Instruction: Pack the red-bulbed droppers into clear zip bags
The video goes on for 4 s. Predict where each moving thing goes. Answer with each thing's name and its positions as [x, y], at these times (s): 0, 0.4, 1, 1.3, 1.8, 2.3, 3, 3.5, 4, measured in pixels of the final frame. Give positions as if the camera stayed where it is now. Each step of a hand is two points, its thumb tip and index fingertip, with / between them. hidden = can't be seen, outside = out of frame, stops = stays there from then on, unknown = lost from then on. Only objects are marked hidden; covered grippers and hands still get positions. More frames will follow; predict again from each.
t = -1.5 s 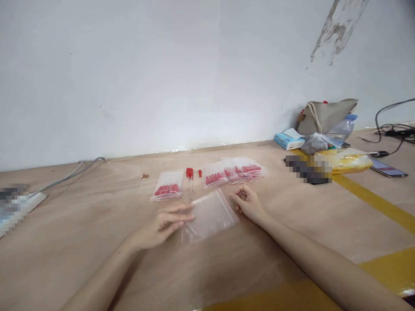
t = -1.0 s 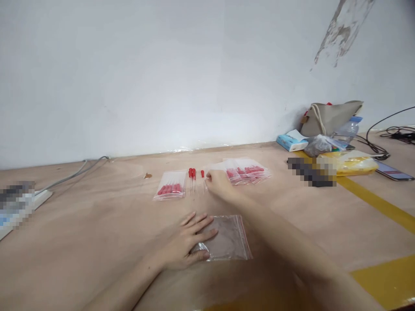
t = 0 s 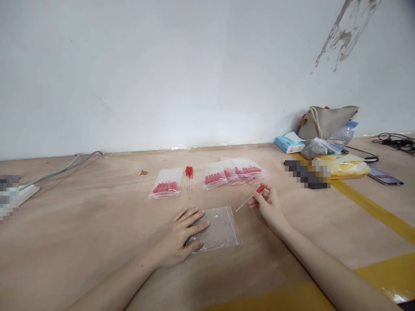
clear zip bag: [215, 229] [213, 228] [214, 228] [214, 227] [214, 227] [214, 220] [212, 217] [206, 216] [212, 215]
red-bulbed dropper: [250, 199] [244, 202] [227, 223] [225, 224] [226, 221] [225, 213] [214, 217] stops
red-bulbed dropper: [191, 176] [191, 176] [191, 176] [191, 176] [191, 176] [191, 176] [191, 176] [191, 176] [203, 176]
right hand: [253, 191]/[260, 185] [244, 198]/[250, 190] [234, 225]/[239, 220] [233, 227]/[235, 219] [229, 226]/[233, 219] [231, 213]/[235, 209] [237, 204]/[233, 202] [189, 177]/[194, 174] [201, 175]/[201, 170]

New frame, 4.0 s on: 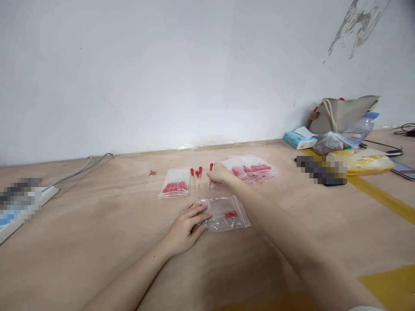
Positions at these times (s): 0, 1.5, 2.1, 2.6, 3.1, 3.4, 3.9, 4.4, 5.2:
red-bulbed dropper: [211, 175] [238, 207] [224, 212] [223, 212] [223, 212] [223, 212] [223, 212] [223, 212] hidden
red-bulbed dropper: [200, 177] [200, 177] [200, 177] [200, 177] [208, 183] [252, 178] [254, 189] [232, 203] [224, 208]
left hand: [205, 225]/[213, 216] [206, 225]/[211, 209] [207, 225]/[212, 209] [206, 223]/[213, 212] [207, 226]/[213, 213] [207, 226]/[214, 214] [206, 225]/[213, 214] [207, 224]/[212, 207] [207, 225]/[212, 208]
right hand: [209, 174]/[209, 169] [243, 208]/[245, 206] [238, 206]/[235, 208] [218, 179]/[217, 179] [200, 165]/[205, 167] [255, 161]/[255, 158] [260, 182]/[263, 181] [240, 203]/[242, 199] [236, 202]/[232, 201]

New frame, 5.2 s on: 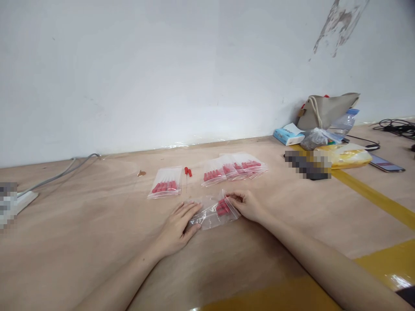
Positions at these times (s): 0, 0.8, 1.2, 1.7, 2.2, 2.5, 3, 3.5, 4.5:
red-bulbed dropper: [192, 178] [192, 178] [192, 178] [217, 183] [246, 189] [241, 191] [243, 194] [219, 206] [213, 209]
left hand: [199, 224]/[204, 206] [199, 224]/[205, 209] [199, 225]/[207, 215] [199, 225]/[208, 212] [198, 225]/[207, 214] [198, 225]/[207, 214] [198, 225]/[205, 210] stops
right hand: [227, 200]/[223, 199] [240, 205]/[232, 208] [213, 182]/[209, 181] unknown

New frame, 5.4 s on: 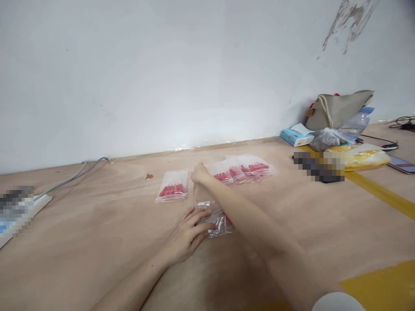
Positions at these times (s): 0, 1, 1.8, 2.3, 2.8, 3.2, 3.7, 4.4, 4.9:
clear zip bag: [214, 219] [221, 214] [218, 211] stops
red-bulbed dropper: hidden [253, 200] [233, 212] [228, 215] [226, 216] [226, 219] [226, 224] [225, 221] [219, 224]
left hand: [207, 232]/[217, 224] [206, 229]/[211, 210] [206, 226]/[209, 207] [206, 225]/[210, 209] [207, 227]/[210, 210] stops

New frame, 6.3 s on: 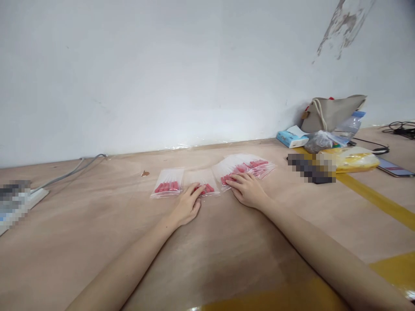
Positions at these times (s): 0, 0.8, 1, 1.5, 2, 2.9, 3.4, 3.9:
zip bag of red droppers: [169, 182] [169, 182] [169, 182] [169, 182] [169, 182] [169, 182] [170, 180] [183, 181]
left hand: [200, 200]/[206, 188] [198, 198]/[201, 195] [205, 198]/[207, 193] [210, 192]/[212, 193] [210, 193]/[208, 196] [195, 193]/[197, 195] [174, 195]/[178, 185] [160, 174]/[164, 170]
right hand: [234, 189]/[226, 182] [221, 190]/[219, 194] [220, 189]/[218, 191] [217, 190]/[219, 193] [218, 190]/[217, 194] [223, 186]/[219, 188] [212, 190]/[204, 186] [195, 189]/[191, 176]

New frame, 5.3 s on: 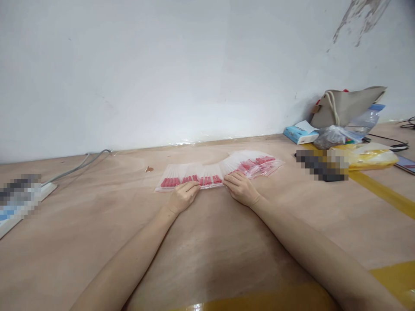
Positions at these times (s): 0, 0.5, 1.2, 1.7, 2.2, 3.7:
zip bag of red droppers: [189, 175] [189, 175] [189, 175] [193, 175] [206, 171] [211, 176]
left hand: [199, 188]/[202, 188] [216, 186]/[218, 187] [202, 185]/[205, 185] [191, 179]/[188, 176] unknown
right hand: [227, 183]/[222, 185] [221, 185]/[218, 185] [228, 180]/[223, 181] [230, 182]/[227, 182] [216, 180]/[210, 175] [226, 185]/[223, 186]

